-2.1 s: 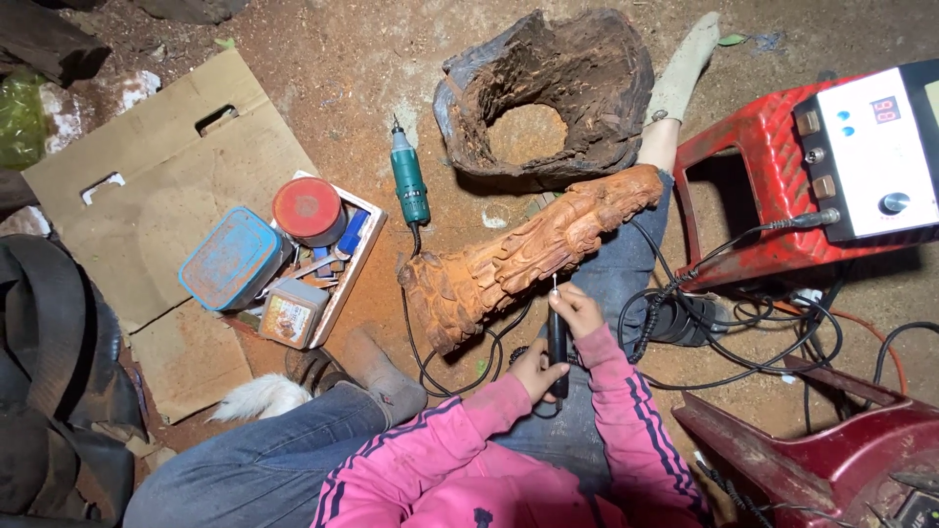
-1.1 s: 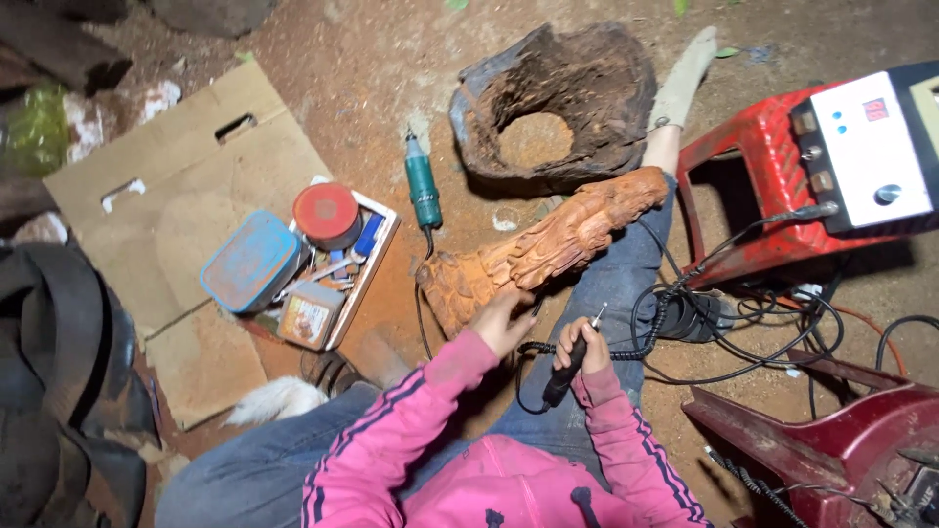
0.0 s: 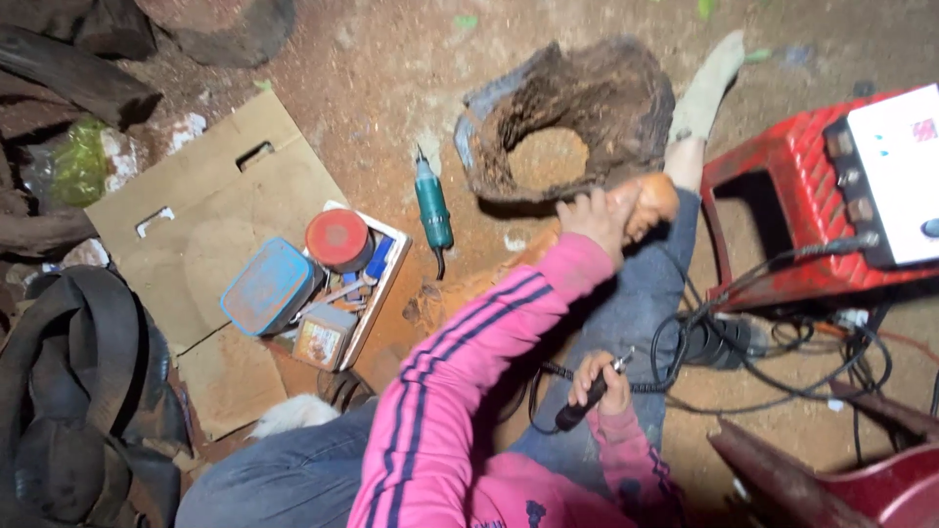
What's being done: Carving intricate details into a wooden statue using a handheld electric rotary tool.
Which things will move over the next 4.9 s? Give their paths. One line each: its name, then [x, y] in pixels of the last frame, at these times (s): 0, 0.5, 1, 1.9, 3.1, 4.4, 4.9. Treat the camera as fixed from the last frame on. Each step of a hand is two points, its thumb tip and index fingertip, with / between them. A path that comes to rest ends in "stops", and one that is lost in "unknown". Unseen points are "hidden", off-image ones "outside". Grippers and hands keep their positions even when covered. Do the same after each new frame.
carved wooden statue: [531, 257] [533, 160] [522, 223] [562, 289] [553, 269] stops
black rotary carving handpiece: [585, 397] [579, 402] [576, 405] [668, 425] [566, 379] stops
left hand: [613, 252]/[635, 180] [539, 197]/[518, 136] [593, 213]/[594, 145] [625, 239]/[625, 191] [569, 403]/[551, 350] [575, 397]/[560, 347] [577, 394]/[562, 346]
right hand: [608, 366]/[595, 377] [600, 368]/[587, 383] [592, 371]/[583, 381] [695, 402]/[662, 409] [554, 337]/[569, 352] [565, 331]/[571, 349] [567, 329]/[575, 347]

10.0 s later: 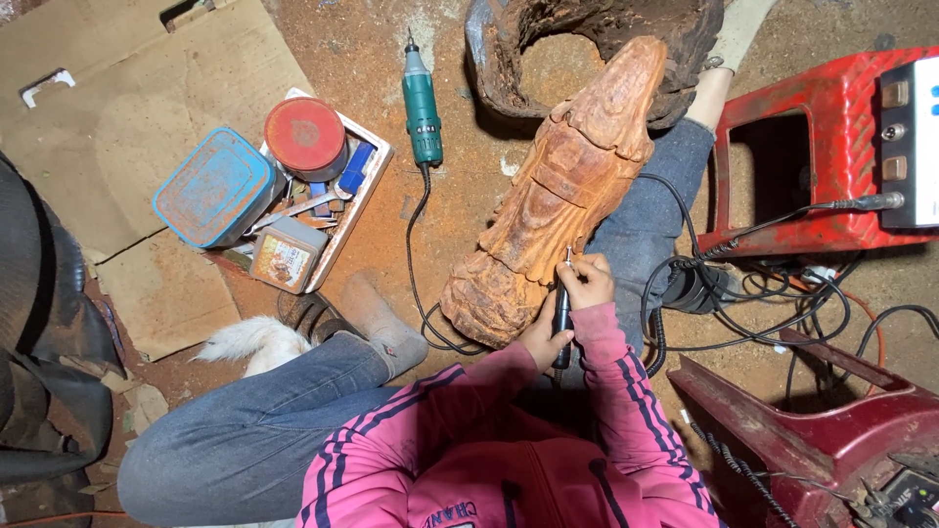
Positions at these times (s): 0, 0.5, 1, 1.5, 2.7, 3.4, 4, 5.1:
left hand: [576, 333]/[561, 287] [572, 335]/[559, 290] [565, 338]/[555, 301] [567, 338]/[554, 305] [569, 335]/[555, 302] [567, 336]/[558, 303] stops

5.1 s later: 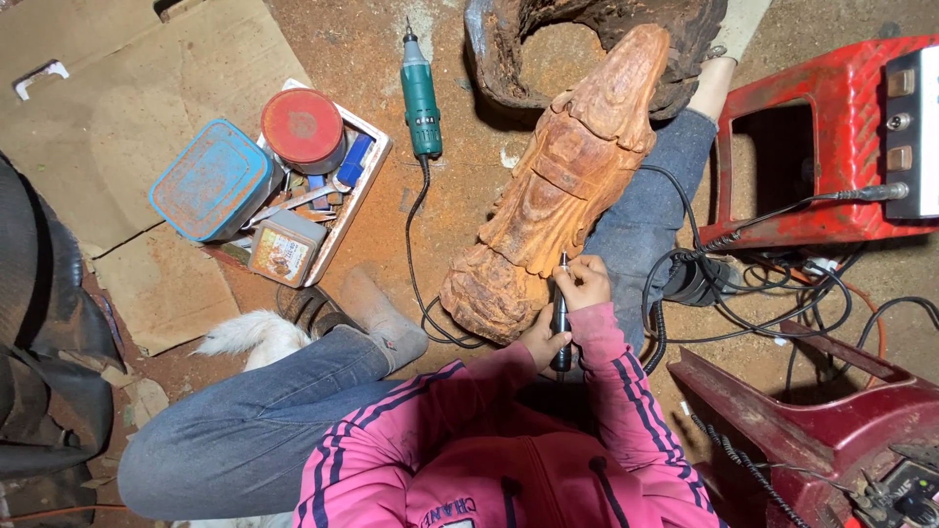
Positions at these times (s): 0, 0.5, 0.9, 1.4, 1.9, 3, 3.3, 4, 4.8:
black rotary carving handpiece: [560, 317] [561, 317] [561, 318] [558, 320] [559, 309] [563, 293] stops
left hand: [570, 332]/[562, 302] [576, 340]/[570, 310] [579, 342]/[570, 310] [570, 337]/[564, 309] [563, 320]/[560, 303] [568, 302]/[566, 292] stops
right hand: [555, 273]/[570, 290] [555, 273]/[571, 292] [557, 275]/[572, 293] [555, 275]/[572, 297] [561, 261]/[572, 279] [559, 241]/[571, 257] stops

